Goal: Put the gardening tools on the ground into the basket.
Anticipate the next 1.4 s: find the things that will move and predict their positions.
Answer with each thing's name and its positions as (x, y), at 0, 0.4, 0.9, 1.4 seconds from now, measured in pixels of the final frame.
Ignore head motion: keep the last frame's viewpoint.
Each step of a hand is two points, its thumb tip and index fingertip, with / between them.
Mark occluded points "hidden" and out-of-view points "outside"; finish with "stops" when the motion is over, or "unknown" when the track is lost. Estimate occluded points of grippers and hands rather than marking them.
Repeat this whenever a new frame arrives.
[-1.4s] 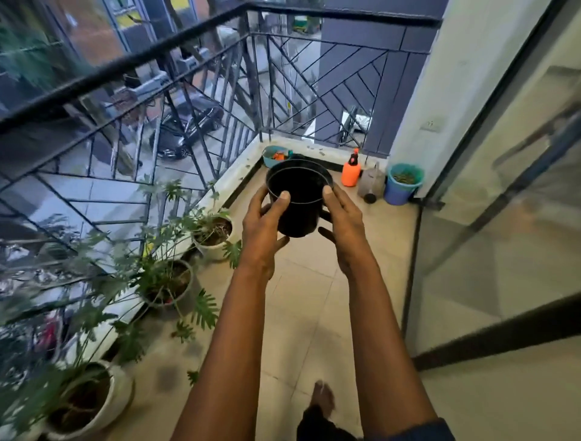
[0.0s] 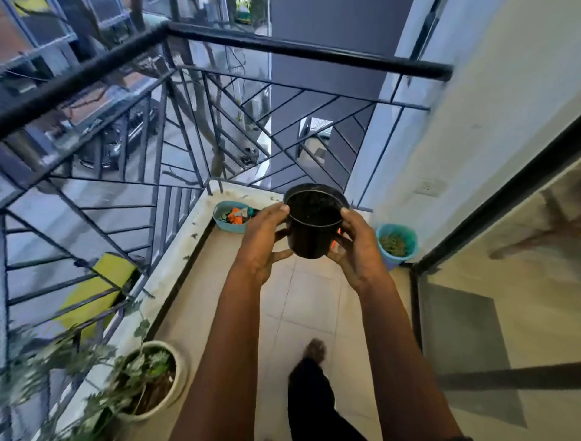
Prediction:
black plastic flower pot: (314, 220) (302, 154) (282, 162) (278, 201)
left hand: (286, 208)/(288, 205) (282, 148)/(284, 147) (268, 164)/(270, 163) (269, 207)/(270, 208)
right hand: (339, 212)/(332, 208) (320, 149)/(316, 145) (296, 165)/(292, 157) (287, 198)/(283, 194)

